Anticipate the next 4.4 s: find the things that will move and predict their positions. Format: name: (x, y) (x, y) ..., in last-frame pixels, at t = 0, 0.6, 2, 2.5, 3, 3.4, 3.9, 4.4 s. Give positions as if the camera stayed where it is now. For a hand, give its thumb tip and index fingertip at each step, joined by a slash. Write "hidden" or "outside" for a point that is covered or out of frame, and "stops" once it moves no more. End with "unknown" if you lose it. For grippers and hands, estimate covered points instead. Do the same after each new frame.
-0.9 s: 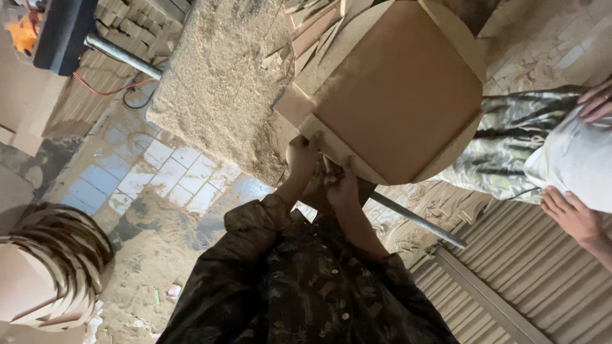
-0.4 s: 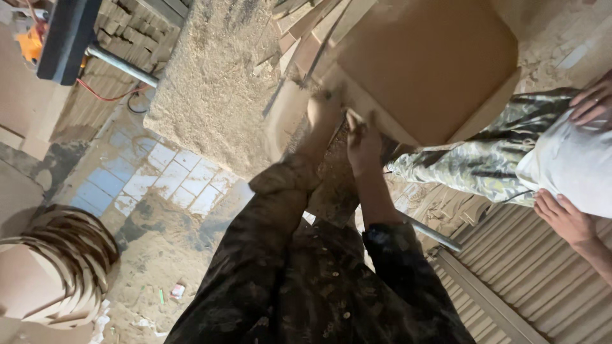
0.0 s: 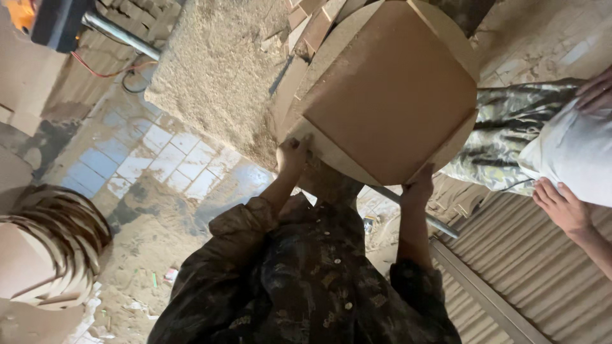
round wooden board with edge strips: (388, 93) (383, 95) (397, 76) (401, 73) (390, 89) (391, 91) (405, 75) (387, 99)
left hand: (316, 131)/(310, 144) (306, 125)/(302, 138) (331, 91)/(322, 107) (330, 90)/(321, 107) (317, 104)/(311, 117) (330, 115)/(321, 122) (340, 98)/(329, 109) (328, 104)/(317, 113)
right hand: (432, 166)/(420, 160) (425, 168)/(409, 171) (401, 154)/(390, 152) (409, 152)/(391, 165) (394, 162)/(382, 170) (385, 163)/(378, 159) (401, 148)/(378, 152) (384, 169)/(368, 168)

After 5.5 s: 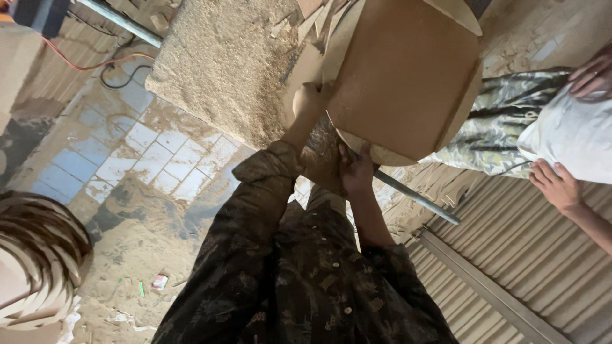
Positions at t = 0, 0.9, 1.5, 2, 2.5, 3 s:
round wooden board with edge strips: (404, 75) (398, 80) (394, 86) (393, 87) (393, 87) (386, 134)
left hand: (331, 83)/(323, 97) (333, 100)/(320, 107) (327, 103)/(317, 109) (322, 97)/(313, 100) (326, 89)/(314, 92) (327, 136)/(329, 137)
right hand: (369, 140)/(354, 134) (356, 134)/(336, 131) (349, 135)/(327, 132) (343, 131)/(317, 130) (341, 128)/(315, 125) (351, 196)/(344, 207)

